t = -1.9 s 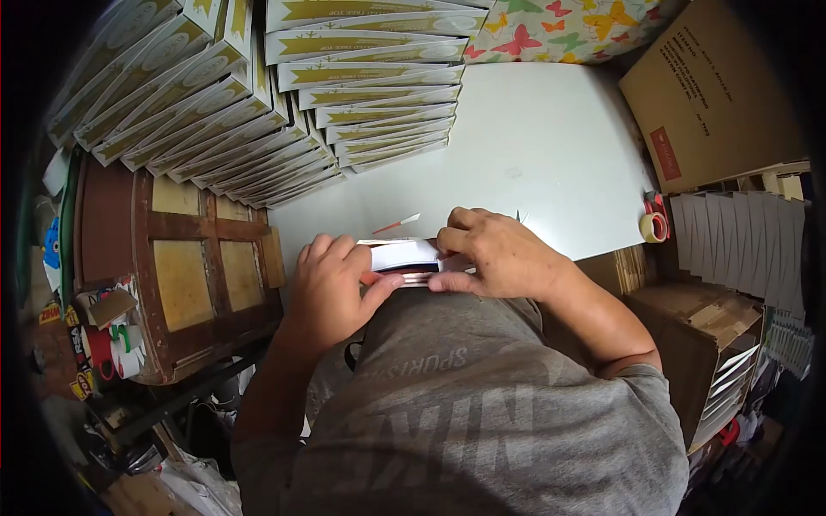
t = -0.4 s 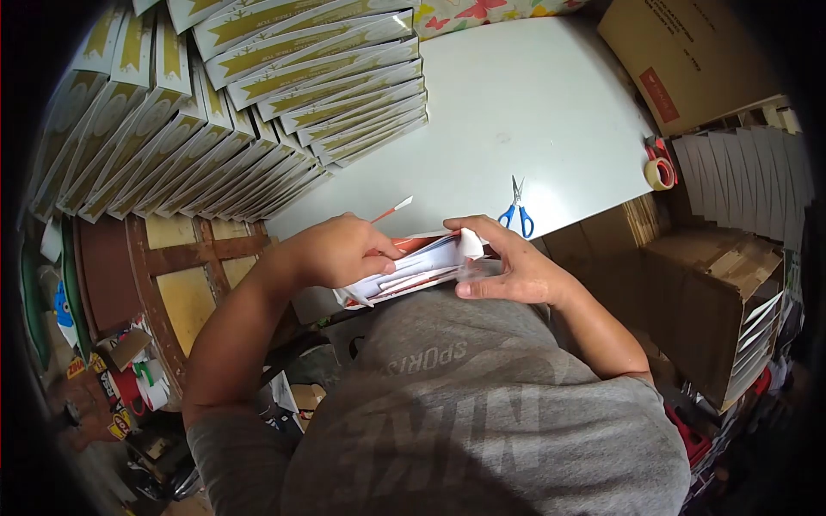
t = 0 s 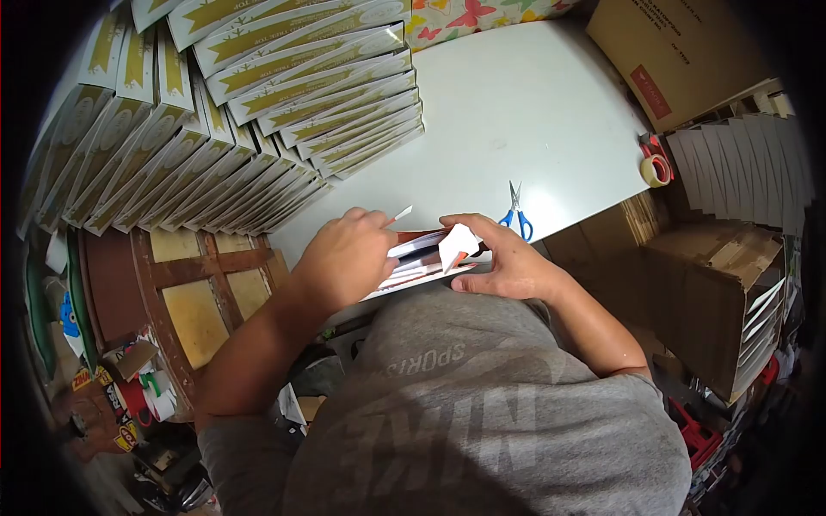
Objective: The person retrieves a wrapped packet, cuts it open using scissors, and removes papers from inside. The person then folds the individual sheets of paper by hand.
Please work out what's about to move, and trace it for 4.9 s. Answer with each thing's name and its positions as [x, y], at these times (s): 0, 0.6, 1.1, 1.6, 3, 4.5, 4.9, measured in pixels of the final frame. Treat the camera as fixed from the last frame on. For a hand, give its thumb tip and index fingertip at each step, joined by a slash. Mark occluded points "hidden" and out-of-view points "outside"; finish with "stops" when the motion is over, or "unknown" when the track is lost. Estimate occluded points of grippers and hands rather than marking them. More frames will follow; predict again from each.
white courier envelope with orange flaps: [419, 261] [414, 273] [397, 286] [492, 254] [442, 260] [539, 142] [539, 142]
printed paper sheets with blank back: [410, 262] [396, 262] [322, 253] [280, 259] [335, 238] stops
thin orange and white envelope strip: [400, 214] [400, 214] [400, 214] [400, 214] [419, 206] [640, 225] hidden
left hand: [386, 257]/[381, 252] [362, 255]/[352, 257] [235, 314]/[231, 297] [235, 300]/[240, 300] [402, 217]/[398, 218] [641, 219]/[644, 207] [547, 198]/[538, 181]
right hand: [462, 287]/[446, 225] [455, 258]/[445, 233] [455, 261]/[441, 244] [524, 260]/[509, 238] [521, 243]/[507, 225] [646, 200]/[632, 213] [663, 208]/[651, 209]

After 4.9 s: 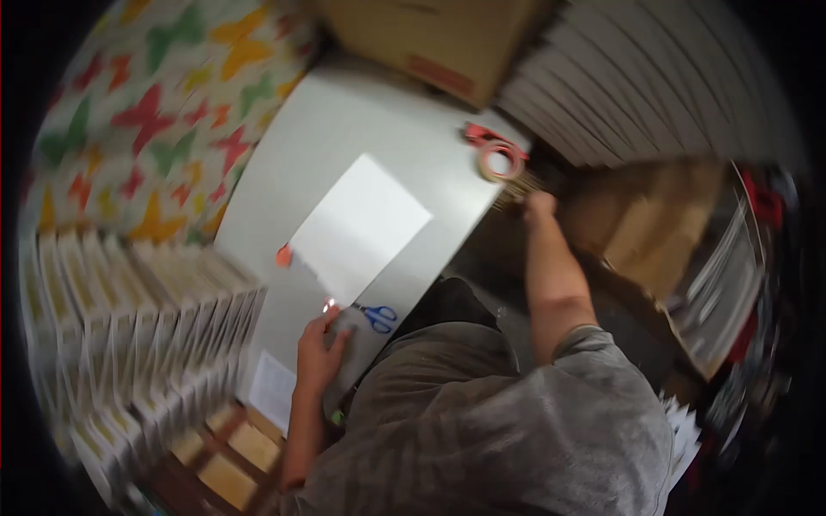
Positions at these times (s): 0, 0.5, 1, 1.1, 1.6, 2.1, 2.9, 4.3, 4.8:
printed paper sheets with blank back: [272, 391] [272, 391] [282, 392] [285, 390] [307, 389] [274, 438] [282, 396] stops
plain white paper sheets: hidden hidden hidden hidden hidden hidden hidden [333, 259] [320, 289]
left hand: [348, 335]/[338, 317] [346, 416]/[333, 408] [290, 428]/[283, 428] [290, 424]/[284, 424] [322, 428]/[322, 429] [276, 471]/[274, 468] [298, 357]/[286, 352] [315, 275]/[314, 275] [283, 327]/[284, 325]
right hand: [537, 189]/[523, 197] [552, 163]/[540, 162] [403, 282]/[409, 266] [340, 342]/[336, 329] [308, 378]/[301, 362] [326, 385]/[324, 372] [367, 276]/[381, 255] [391, 211]/[401, 193] [385, 208]/[398, 196]

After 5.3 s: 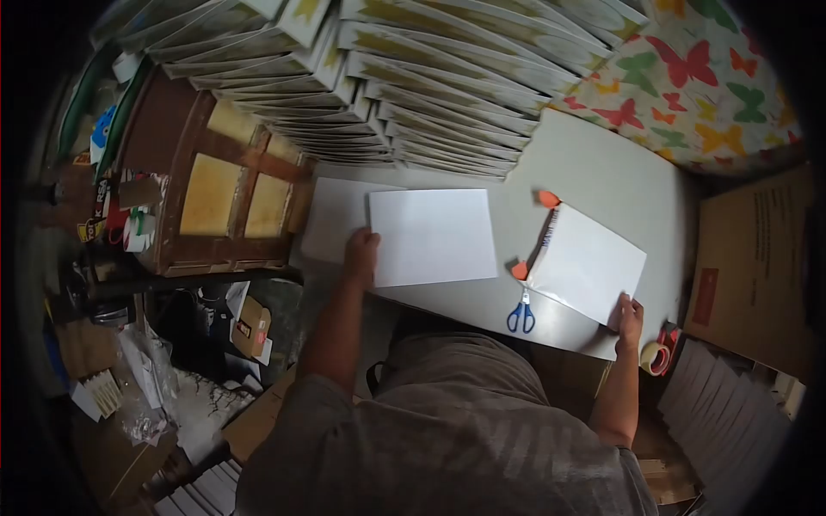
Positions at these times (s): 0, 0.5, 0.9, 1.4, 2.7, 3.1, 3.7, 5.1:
white courier envelope with orange flaps: [587, 264] [589, 265] [589, 265] [589, 265] [589, 265] [590, 267] [521, 308] [249, 409]
plain white paper sheets: [432, 236] [377, 238] [392, 268] [384, 246] [355, 220] stops
blue-handled scissors: [521, 311] [521, 311] [521, 311] [521, 311] [530, 303] [640, 311] [589, 314] [338, 306]
left hand: [376, 238]/[377, 234] [315, 230]/[316, 225] [324, 269]/[327, 262] [304, 244]/[292, 220] [421, 255]/[416, 238] [561, 271]/[542, 251] [487, 328]/[478, 320] [244, 415]/[249, 412]
right hand: [625, 296]/[625, 299] [587, 345]/[594, 351] [429, 300]/[443, 292] [387, 247]/[388, 238] [513, 321]/[527, 313] [631, 308]/[638, 311] [574, 309]/[571, 306] [327, 320]/[336, 315]

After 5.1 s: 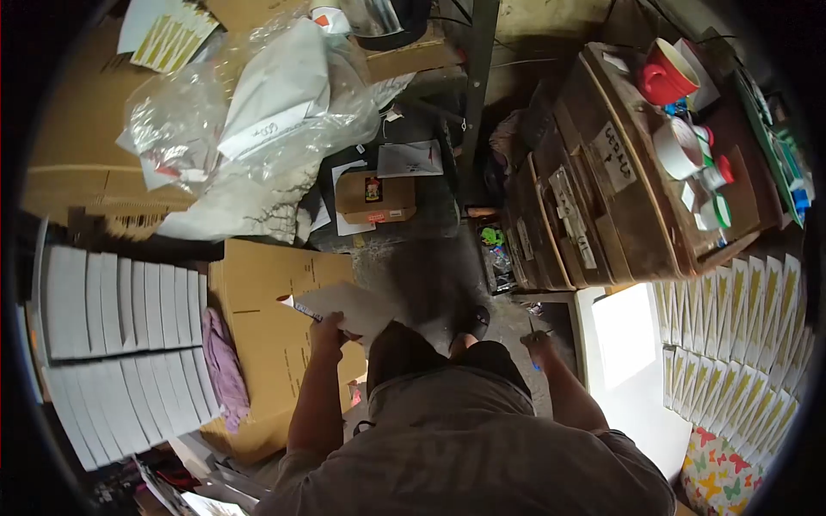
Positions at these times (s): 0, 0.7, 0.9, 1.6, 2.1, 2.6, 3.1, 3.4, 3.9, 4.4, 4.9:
white courier envelope with orange flaps: [346, 312] [363, 169] [370, 183] stops
blue-handled scissors: [534, 343] [436, 344] [425, 346] [428, 345] [502, 318] [539, 280] [555, 246] [550, 247] [531, 247] [565, 269] hidden
brown plastic cabinet drawer: [545, 232] [545, 232] [545, 232] [545, 232] [545, 232] [545, 232] [536, 234] [531, 228] [523, 229] [543, 228] [543, 228]
left hand: [338, 318]/[342, 315] [369, 181]/[373, 182] [373, 202]/[374, 206] [375, 237]/[371, 240] [459, 327]/[474, 316] [506, 284]/[514, 276] [536, 243]/[539, 238] [536, 240]/[538, 236] [512, 243]/[514, 241] [527, 273]/[530, 264] [543, 283]/[550, 280]
right hand: [522, 345]/[528, 348] [425, 355]/[435, 361] [413, 354]/[423, 362] [419, 353]/[422, 365] [486, 317]/[483, 316] [515, 393]/[513, 391] [455, 441]/[448, 445] [431, 432]/[426, 436] [435, 439]/[431, 444] [435, 429]/[430, 432] [437, 431]/[429, 433]

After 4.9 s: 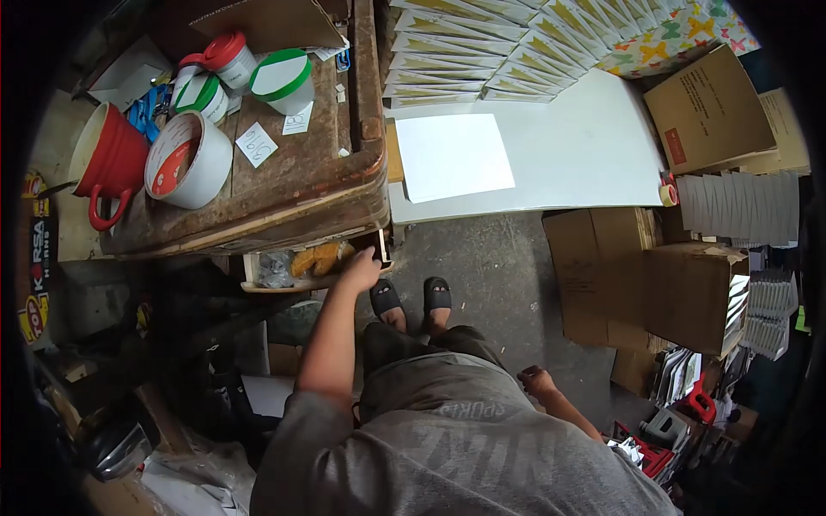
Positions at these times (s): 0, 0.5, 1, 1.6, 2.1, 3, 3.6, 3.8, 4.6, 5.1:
brown plastic cabinet drawer: [314, 267] [317, 265] [318, 264] [329, 249] [342, 252] [342, 252] hidden hidden hidden hidden
left hand: [376, 266]/[375, 253] [368, 280]/[309, 285] [359, 268]/[306, 283] [357, 245]/[341, 248] [462, 357]/[454, 329] [712, 499]/[752, 443] unknown
right hand: [519, 376]/[520, 380] [515, 360]/[517, 363] [516, 387]/[519, 389] [497, 369]/[501, 367] [576, 460]/[557, 422] [668, 425]/[665, 415] unknown

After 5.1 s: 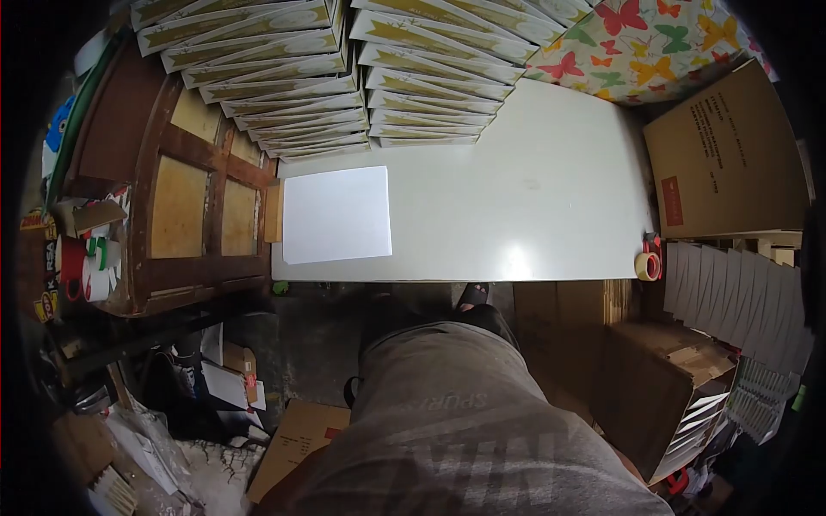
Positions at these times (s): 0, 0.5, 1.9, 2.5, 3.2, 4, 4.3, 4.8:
plain white paper sheets: [337, 214] [337, 214] [337, 214] [351, 219] [482, 219] [485, 218] [488, 219] [480, 216]
left hand: [359, 447]/[356, 456] [309, 448]/[319, 419] [329, 283]/[320, 282] [309, 251]/[297, 250] [436, 244]/[423, 234] [447, 240]/[442, 226] [449, 238]/[443, 223] [436, 235]/[420, 215]
right hand: [526, 432]/[516, 426] [523, 427]/[517, 426] [449, 295]/[458, 290] [394, 247]/[407, 232] [526, 264]/[534, 248] [535, 250]/[538, 248] [537, 252]/[540, 247] [526, 252]/[534, 242]

